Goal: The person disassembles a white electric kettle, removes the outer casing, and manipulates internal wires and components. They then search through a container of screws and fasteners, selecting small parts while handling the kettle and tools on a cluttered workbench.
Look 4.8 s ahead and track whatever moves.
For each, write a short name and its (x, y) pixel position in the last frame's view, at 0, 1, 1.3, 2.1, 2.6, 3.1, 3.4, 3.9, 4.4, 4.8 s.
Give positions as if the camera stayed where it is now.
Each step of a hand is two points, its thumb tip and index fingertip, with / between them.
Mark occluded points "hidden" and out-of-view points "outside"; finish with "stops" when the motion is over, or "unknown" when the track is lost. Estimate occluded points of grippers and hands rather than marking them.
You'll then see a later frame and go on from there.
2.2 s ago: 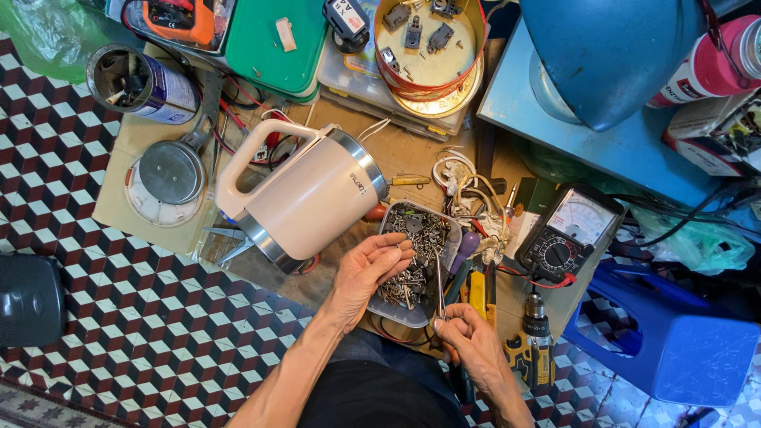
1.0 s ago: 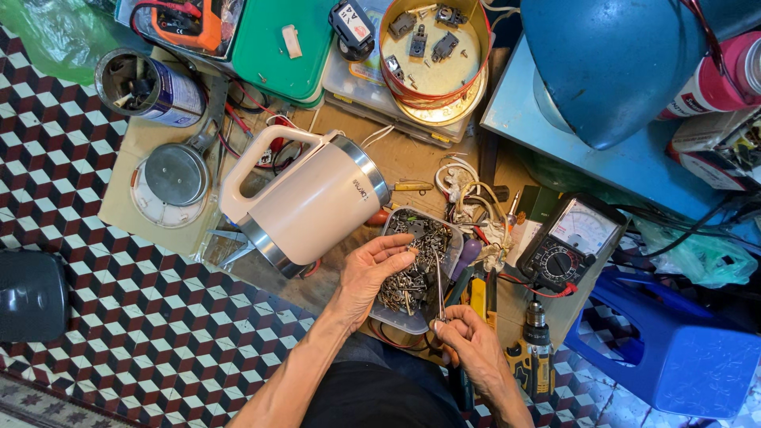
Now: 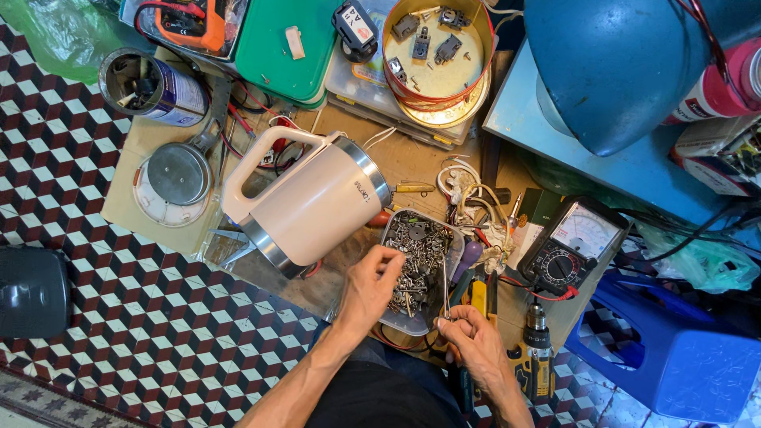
left hand: (401, 262)/(401, 261) (412, 284)/(420, 274) (433, 259)/(431, 250) (431, 286)/(428, 277) (425, 292)/(418, 287) (419, 236)/(424, 230) (426, 236)/(430, 237) (420, 261)/(415, 261) (396, 274)/(413, 266) (408, 264)/(416, 248)
right hand: (442, 322)/(444, 319) (433, 306)/(440, 302) (432, 304)/(440, 302) (433, 304)/(440, 302) (432, 304)/(439, 302) (428, 307)/(438, 305) (430, 311)/(439, 307) (433, 310)/(441, 305) (433, 305)/(440, 303) (431, 303)/(439, 302)

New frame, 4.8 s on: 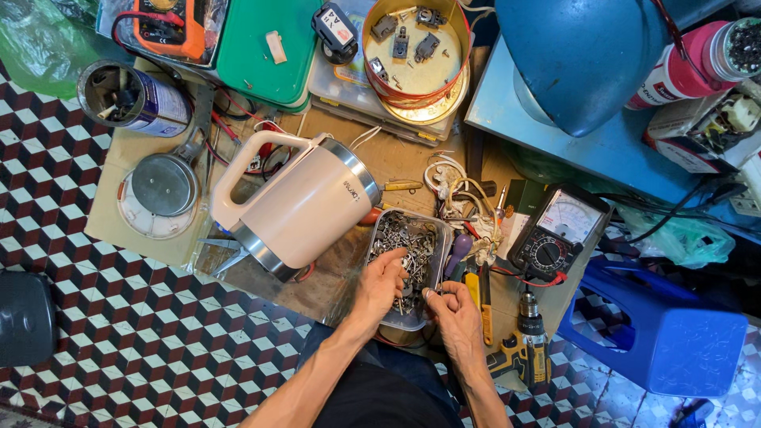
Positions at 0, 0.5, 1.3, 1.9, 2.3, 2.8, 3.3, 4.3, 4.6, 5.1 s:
left hand: (401, 255)/(408, 239) (426, 261)/(413, 216) (413, 254)/(399, 222) (412, 263)/(414, 242) (404, 253)/(394, 228) (411, 255)/(394, 225) (409, 263)/(414, 239) (410, 230)/(383, 192) (412, 233)/(382, 191) (409, 259)/(391, 222)

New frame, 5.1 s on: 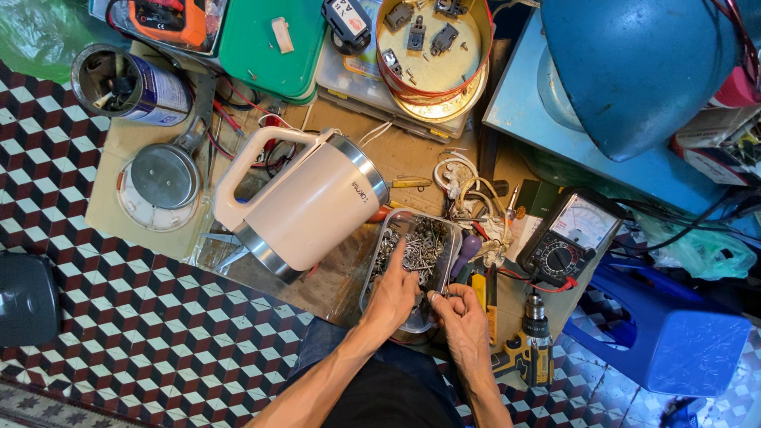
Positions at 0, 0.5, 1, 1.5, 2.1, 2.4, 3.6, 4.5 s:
metal tweezers: (448, 272) (450, 273) (451, 272) (451, 275) (453, 273) (454, 275) (465, 297) (456, 295)
clear plastic tub of screws: (411, 269) (413, 271) (414, 272) (412, 281) (412, 285) (411, 287) (397, 297) (397, 297)
left hand: (419, 267)/(400, 227) (430, 267)/(397, 229) (410, 273)/(376, 233) (434, 267)/(402, 224) (418, 291)/(384, 252) (437, 283)/(409, 241) (409, 274)/(401, 252) (429, 280)/(397, 247)
right hand: (433, 296)/(440, 294) (434, 295)/(441, 294) (435, 295)/(442, 291) (437, 298)/(444, 294) (437, 300)/(445, 296) (439, 303)/(446, 298) (450, 333)/(458, 326) (453, 337)/(465, 329)

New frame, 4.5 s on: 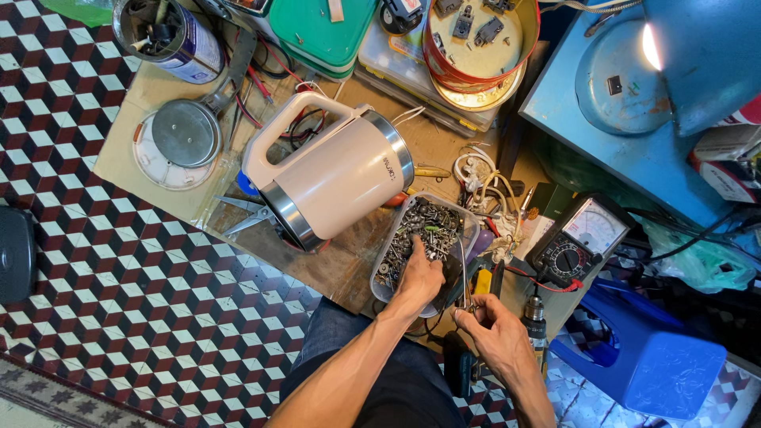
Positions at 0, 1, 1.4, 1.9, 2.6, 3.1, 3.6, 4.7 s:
metal tweezers: (464, 276) (456, 287) (468, 290) (467, 310) (458, 294) (471, 284) (477, 290) (456, 299)
left hand: (442, 256)/(411, 223) (449, 258)/(424, 212) (431, 293)/(430, 269) (356, 278)/(363, 280) (329, 267)/(342, 257) (336, 259)/(348, 252) (360, 260)/(371, 253) (354, 243)/(375, 265)
right hand: (458, 315)/(469, 310) (450, 325)/(463, 320) (456, 325)/(458, 323) (454, 316)/(445, 319) (415, 239)/(413, 219) (415, 227)/(426, 217) (433, 257)/(441, 247) (410, 288)/(407, 276)

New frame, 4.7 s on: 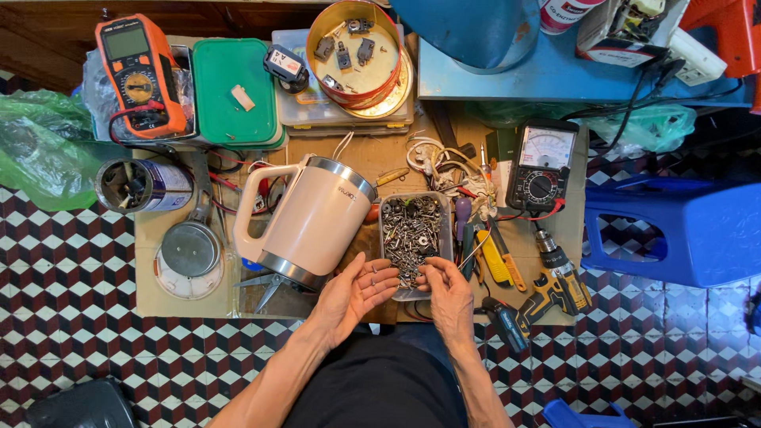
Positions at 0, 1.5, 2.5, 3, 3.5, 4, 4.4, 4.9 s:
pale pink-white electric kettle: (314, 221) (314, 221) (314, 221) (314, 221) (315, 180) (311, 228) (295, 238) (301, 241)
metal tweezers: (472, 253) (448, 215) (453, 205) (439, 185) (423, 162) (441, 184) (432, 205) (455, 217)
left hand: (362, 249)/(390, 260) (346, 198)/(365, 195) (204, 104)/(207, 107) (222, 150)/(232, 160) (225, 147)/(239, 160) (237, 198)/(242, 205) (229, 199)/(236, 206) (247, 177)/(247, 185)
right hand: (429, 264)/(423, 257) (375, 218)/(376, 219) (398, 211)/(404, 208) (381, 207)/(395, 195) (351, 144)/(356, 127) (365, 211)/(369, 196) (360, 234)/(360, 226) (375, 258)/(366, 253)

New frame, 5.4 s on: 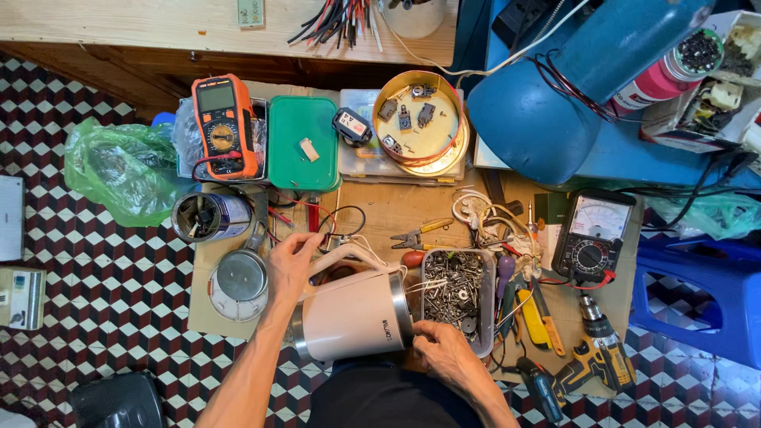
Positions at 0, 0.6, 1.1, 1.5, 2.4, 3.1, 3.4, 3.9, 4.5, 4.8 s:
pale pink-white electric kettle: (350, 314) (357, 297) stops
metal tweezers: (511, 313) (510, 297) (519, 292) (567, 264) hidden hidden hidden hidden hidden hidden
small metal screw: hidden hidden hidden (489, 228) (516, 208) (511, 209) (512, 215) (514, 219) (517, 219) (520, 220)
left hand: (323, 231)/(320, 230) (373, 188)/(370, 182) (388, 184)/(383, 176) (466, 207)/(472, 213) (504, 208)/(511, 216) (493, 199)/(501, 208) (493, 206)/(502, 213) (500, 222)/(504, 213) (503, 223)/(510, 215) (506, 222)/(513, 214)
right hand: (417, 339)/(406, 332) (444, 315)/(435, 310) (475, 306)/(465, 305) (499, 240)/(495, 232) (521, 220)/(526, 209) (520, 223)/(518, 214) (518, 226)/(517, 218) (519, 232)/(519, 222) (523, 232)/(524, 222) (525, 235)/(525, 223)

